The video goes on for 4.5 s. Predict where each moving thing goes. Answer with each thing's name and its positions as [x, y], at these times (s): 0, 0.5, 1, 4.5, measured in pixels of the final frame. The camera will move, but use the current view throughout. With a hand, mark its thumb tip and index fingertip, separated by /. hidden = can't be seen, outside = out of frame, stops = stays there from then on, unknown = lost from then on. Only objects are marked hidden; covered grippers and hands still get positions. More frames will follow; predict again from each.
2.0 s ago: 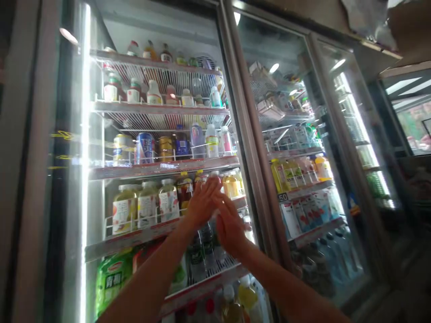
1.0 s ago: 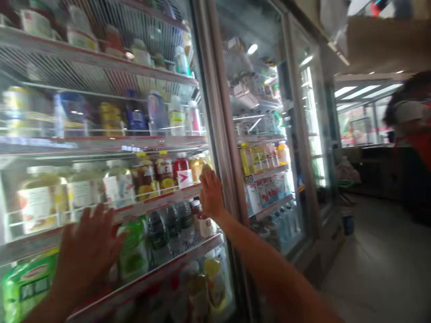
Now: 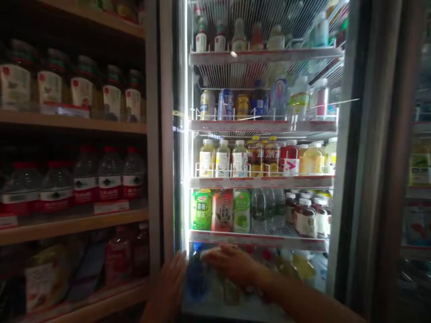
small white wiping cloth: [209, 255] [185, 233] [290, 231] hidden
left hand: [174, 278]/[189, 259] [165, 279]/[171, 257] [241, 244]/[255, 231] unknown
right hand: [220, 263]/[204, 257] [199, 268]/[188, 261] [305, 231]/[289, 219] [320, 191]/[344, 173]

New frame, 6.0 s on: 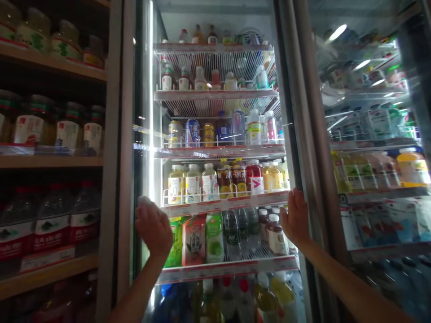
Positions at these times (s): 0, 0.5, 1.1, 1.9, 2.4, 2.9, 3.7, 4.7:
small white wiping cloth: [143, 203] [166, 196] [225, 192] [245, 183] [231, 214] [252, 216] [294, 220] outside
left hand: [173, 215]/[162, 199] [186, 212]/[177, 197] [223, 214]/[225, 199] [230, 217]/[225, 197] [219, 222]/[212, 203] [215, 227]/[211, 208] [177, 276]/[171, 254] outside/[123, 300]
right hand: [282, 209]/[292, 192] [283, 209]/[292, 192] [285, 212]/[290, 195] [233, 207]/[233, 188] [243, 231]/[234, 220] unknown

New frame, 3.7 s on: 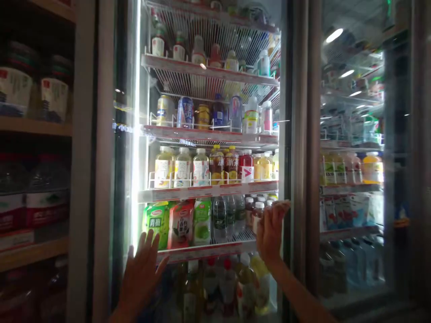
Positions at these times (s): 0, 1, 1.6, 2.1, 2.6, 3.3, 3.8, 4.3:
small white wiping cloth: [281, 206] [133, 319] [243, 211] [289, 245] [227, 236] [203, 214] [222, 194] [150, 210]
left hand: [163, 260]/[158, 239] [97, 317]/[99, 288] [200, 275]/[212, 256] [234, 275]/[244, 260] [196, 243]/[205, 226] [192, 237]/[199, 220] [229, 220]/[231, 210] [173, 223]/[173, 207]
right hand: [253, 229]/[256, 214] outside/[130, 311] [241, 257]/[231, 239] [278, 263]/[279, 245] [231, 260]/[219, 247] [216, 248]/[200, 237] [267, 245]/[263, 227] unknown

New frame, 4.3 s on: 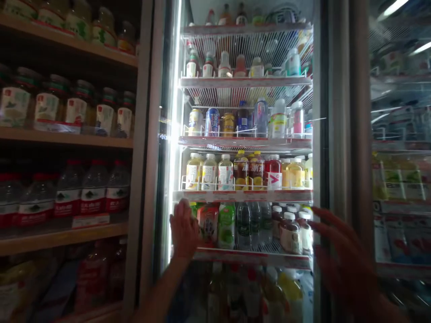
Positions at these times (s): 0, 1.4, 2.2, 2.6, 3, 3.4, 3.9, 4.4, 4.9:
small white wiping cloth: [183, 206] [158, 210] [259, 206] [275, 202] [219, 161] [182, 155] [184, 156] [253, 171] [324, 164]
left hand: [201, 221]/[201, 207] [186, 230]/[182, 215] [249, 218]/[258, 208] [260, 212]/[271, 200] [228, 180]/[226, 163] [207, 167]/[199, 152] [205, 170]/[198, 156] [241, 192]/[238, 171] [227, 204]/[217, 181]

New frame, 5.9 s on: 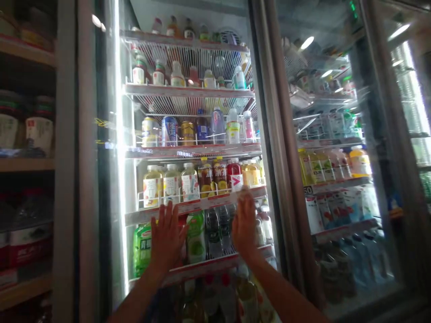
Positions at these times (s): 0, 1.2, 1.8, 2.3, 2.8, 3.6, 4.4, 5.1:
small white wiping cloth: [245, 192] [271, 219] [207, 270] [203, 289] [151, 299] [162, 289] [260, 261] [237, 260]
left hand: [187, 227]/[177, 208] [183, 274]/[168, 252] [184, 288]/[171, 265] [178, 302]/[167, 277] outside outside/[121, 316] [224, 297]/[234, 276] [215, 303]/[219, 281]
right hand: [240, 221]/[240, 203] [253, 248]/[256, 229] [227, 301]/[216, 275] [226, 310]/[208, 288] outside/[150, 318] outside/[165, 318] [270, 275]/[259, 257] [253, 281]/[243, 262]

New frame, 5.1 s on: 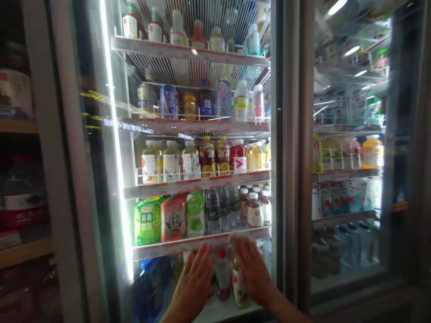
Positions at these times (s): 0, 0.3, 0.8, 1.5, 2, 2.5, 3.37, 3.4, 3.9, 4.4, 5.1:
small white wiping cloth: [235, 239] [222, 214] [162, 221] [113, 135] [249, 85] [215, 87] [157, 90] [130, 95] [159, 120] [210, 128] [209, 144]
left hand: [211, 274]/[216, 256] [181, 266]/[186, 246] [137, 262]/[132, 242] [97, 218]/[85, 197] [126, 147]/[120, 128] [161, 139]/[147, 119] [131, 143]/[111, 122] [129, 143]/[109, 123] [143, 149]/[119, 129] [175, 152]/[160, 131] [176, 154]/[159, 131]
right hand: [249, 258]/[241, 241] [227, 252]/[217, 234] [179, 252]/[158, 236] [122, 178]/[105, 159] [223, 98]/[225, 81] unknown

